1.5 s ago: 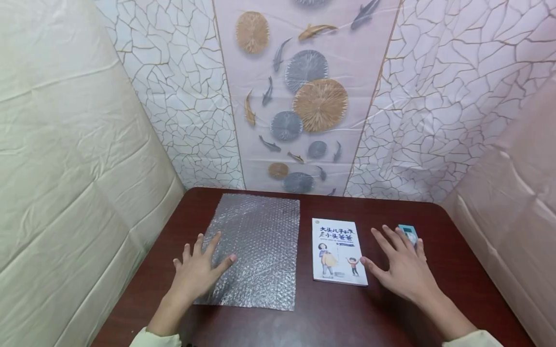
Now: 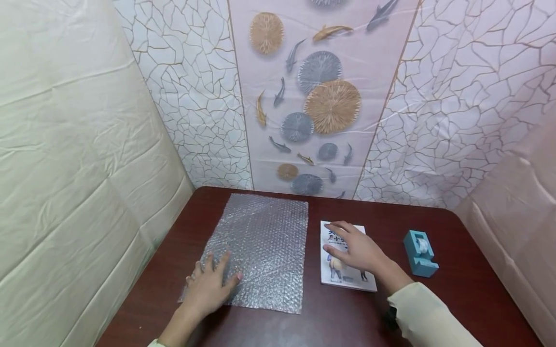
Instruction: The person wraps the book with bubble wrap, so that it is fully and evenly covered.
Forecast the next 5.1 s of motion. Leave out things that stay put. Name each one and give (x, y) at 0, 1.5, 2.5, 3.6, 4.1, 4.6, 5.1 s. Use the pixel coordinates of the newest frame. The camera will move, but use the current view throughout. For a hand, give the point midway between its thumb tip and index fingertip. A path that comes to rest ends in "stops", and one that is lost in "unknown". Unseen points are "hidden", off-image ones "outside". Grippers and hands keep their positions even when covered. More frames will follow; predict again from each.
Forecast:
left hand: (241, 261) (244, 276) (244, 276) (241, 274) (238, 275) (234, 274) (229, 273)
right hand: (330, 236) (303, 233) (300, 237) (298, 243) (296, 247) (294, 249) (291, 254)

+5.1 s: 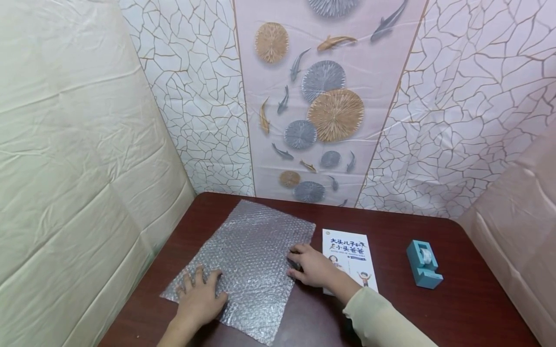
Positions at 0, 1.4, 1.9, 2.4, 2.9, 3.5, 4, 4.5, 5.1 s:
right hand: (293, 262) (288, 273) (287, 276) (285, 280) (284, 283) (283, 286) (282, 286) (282, 288) (286, 282)

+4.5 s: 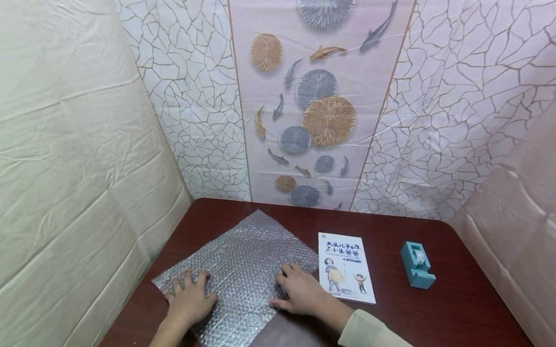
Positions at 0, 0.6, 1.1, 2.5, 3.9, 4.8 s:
left hand: (218, 283) (222, 274) (235, 267) (279, 262) (313, 273) (326, 283)
right hand: (278, 290) (283, 285) (302, 274) (357, 272) (368, 277) (368, 277)

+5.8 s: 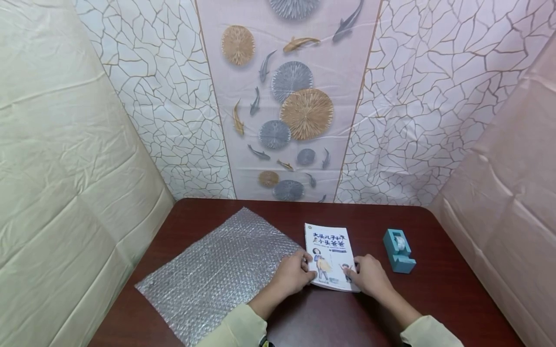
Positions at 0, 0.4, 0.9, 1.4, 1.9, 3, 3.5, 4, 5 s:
white illustrated children's book: (330, 257) (330, 256) (330, 254) (331, 254) (331, 256) (327, 259) (325, 258) (321, 257) (302, 261)
left hand: (318, 266) (320, 265) (319, 262) (318, 262) (317, 262) (313, 264) (308, 262) (302, 260) (283, 260)
right hand: (353, 267) (352, 266) (358, 255) (357, 253) (356, 255) (353, 256) (350, 255) (346, 253) (329, 256)

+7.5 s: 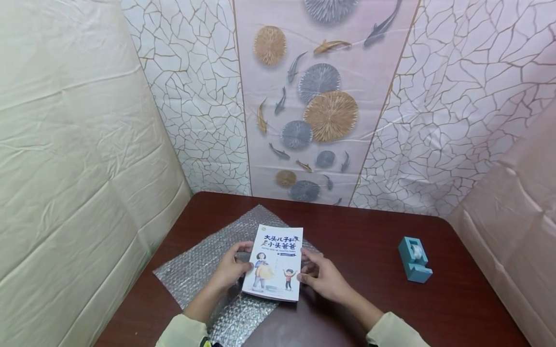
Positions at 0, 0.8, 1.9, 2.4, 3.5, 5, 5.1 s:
white illustrated children's book: (275, 261) (260, 262) (249, 260) stops
left hand: (258, 254) (242, 256) (231, 254) (230, 253) (229, 253) (234, 258) (234, 257)
right hand: (305, 260) (290, 263) (277, 261) (273, 262) (274, 263) (270, 265) (270, 264)

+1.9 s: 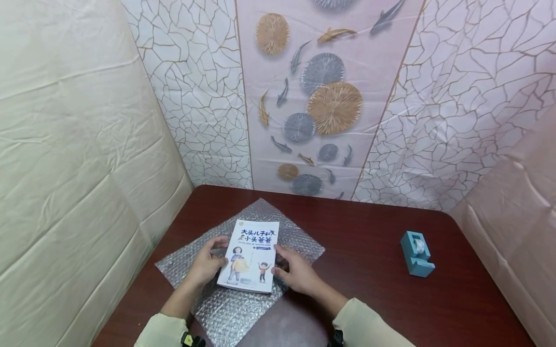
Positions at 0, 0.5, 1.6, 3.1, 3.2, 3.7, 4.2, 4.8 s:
left hand: (233, 248) (231, 247) (231, 247) (236, 252) (235, 251) (238, 246) (241, 230) (245, 222)

